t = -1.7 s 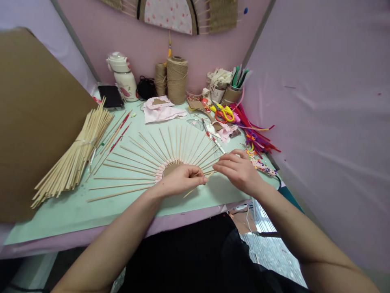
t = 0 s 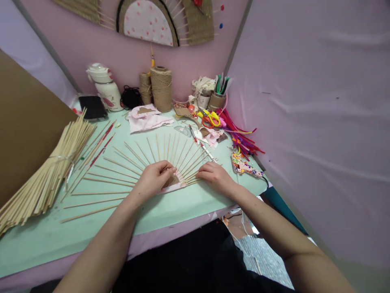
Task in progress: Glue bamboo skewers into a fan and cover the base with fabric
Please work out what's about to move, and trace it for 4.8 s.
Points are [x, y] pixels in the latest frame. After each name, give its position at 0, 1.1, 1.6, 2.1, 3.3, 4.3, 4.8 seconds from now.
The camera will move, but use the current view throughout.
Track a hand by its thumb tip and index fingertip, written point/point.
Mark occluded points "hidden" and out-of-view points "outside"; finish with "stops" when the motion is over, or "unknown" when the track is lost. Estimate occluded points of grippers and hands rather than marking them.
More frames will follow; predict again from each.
left hand: [139, 167]/[136, 174] [137, 187]/[139, 182] [137, 187]/[138, 183] [136, 185]/[135, 184] stops
right hand: [164, 173]/[159, 177] [185, 157]/[184, 159] [186, 160]/[184, 165] [185, 158]/[183, 162] [187, 153]/[181, 150] [187, 159]/[183, 159] [182, 159]/[180, 160]

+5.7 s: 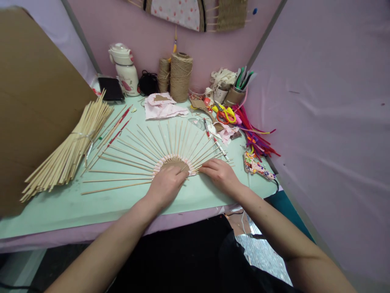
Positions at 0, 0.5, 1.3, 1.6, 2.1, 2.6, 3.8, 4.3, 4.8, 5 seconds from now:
right hand: [167, 169]/[162, 168] [168, 169]/[161, 171] [168, 168]/[161, 171] [168, 169]/[161, 171] [168, 170]/[160, 171] [196, 153]/[193, 154] [197, 156]/[197, 159] [197, 155]/[198, 158] [198, 156]/[188, 153] [198, 157]/[189, 156]

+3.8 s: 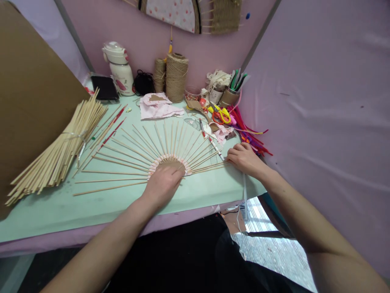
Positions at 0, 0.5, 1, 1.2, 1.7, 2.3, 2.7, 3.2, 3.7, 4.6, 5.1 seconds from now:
left hand: [144, 173]/[148, 173] [143, 174]/[146, 173] [143, 173]/[147, 173] [143, 173]/[147, 173] [144, 173]/[147, 173] [144, 173]/[147, 173] [143, 173]/[147, 173] [144, 174]/[146, 174] [144, 176]/[148, 173] [131, 192]/[136, 191] [130, 193]/[136, 192]
right hand: [192, 156]/[192, 159] [192, 155]/[193, 158] [192, 156]/[183, 153] [193, 157]/[184, 156] [194, 148]/[189, 148] [195, 151]/[190, 153] [187, 150]/[183, 151] [162, 167]/[157, 169] [161, 170]/[158, 171] [166, 107]/[164, 106] [138, 103]/[136, 97]

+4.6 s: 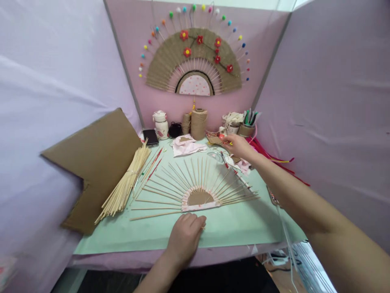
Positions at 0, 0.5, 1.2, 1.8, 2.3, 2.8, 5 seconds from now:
fabric-covered cardboard semicircle: [185, 140] [185, 140] [171, 123] [204, 187] [225, 182] [260, 179] [209, 213]
floral hot glue gun: [272, 196] [272, 196] [272, 196] [272, 196] [272, 196] hidden [232, 226]
left hand: [166, 221]/[169, 221] [165, 222]/[170, 222] [163, 222]/[170, 221] [149, 188]/[148, 183] [143, 196]/[146, 202] [176, 157]/[166, 132] [186, 257]/[177, 200]
right hand: [188, 142]/[186, 141] [164, 140]/[162, 135] [145, 120]/[148, 124] [187, 184]/[187, 181] [209, 193]/[210, 178] [245, 195]/[248, 179] [195, 241]/[222, 268]

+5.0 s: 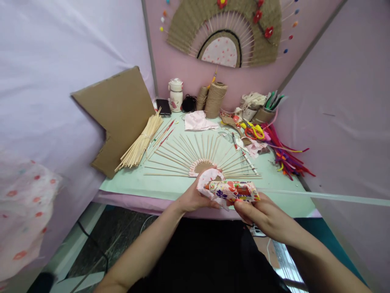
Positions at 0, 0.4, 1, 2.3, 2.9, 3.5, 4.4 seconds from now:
fabric-covered cardboard semicircle: [210, 184] [211, 185] [212, 188] [213, 192] [214, 195] stops
floral hot glue gun: [233, 191] [230, 190] [234, 185] [238, 183] [250, 183] [247, 184] [256, 191]
left hand: [185, 210]/[182, 169] [184, 210]/[182, 168] [184, 211]/[182, 168] [183, 211]/[179, 166] [181, 211]/[178, 169] [182, 212]/[177, 166] [179, 209]/[182, 186]
right hand: [197, 197]/[215, 220] [193, 196]/[211, 221] [193, 188]/[211, 213] [196, 183]/[210, 205] [203, 180]/[212, 202] [201, 181]/[224, 204] [209, 185]/[232, 208]

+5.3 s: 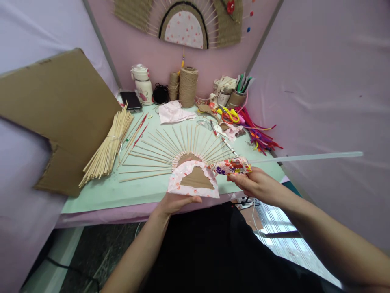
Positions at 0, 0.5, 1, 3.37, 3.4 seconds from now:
fabric-covered cardboard semicircle: [194, 179] [192, 178] [189, 175] [186, 173] [185, 173]
floral hot glue gun: [232, 167] [233, 167] [236, 171] [201, 182] [200, 181]
left hand: [166, 199]/[155, 158] [165, 198]/[158, 165] [162, 194]/[158, 171] unknown
right hand: [191, 172]/[214, 190] [192, 172]/[210, 190] [196, 177]/[218, 192] [167, 196]/[195, 200] [166, 196]/[195, 200]

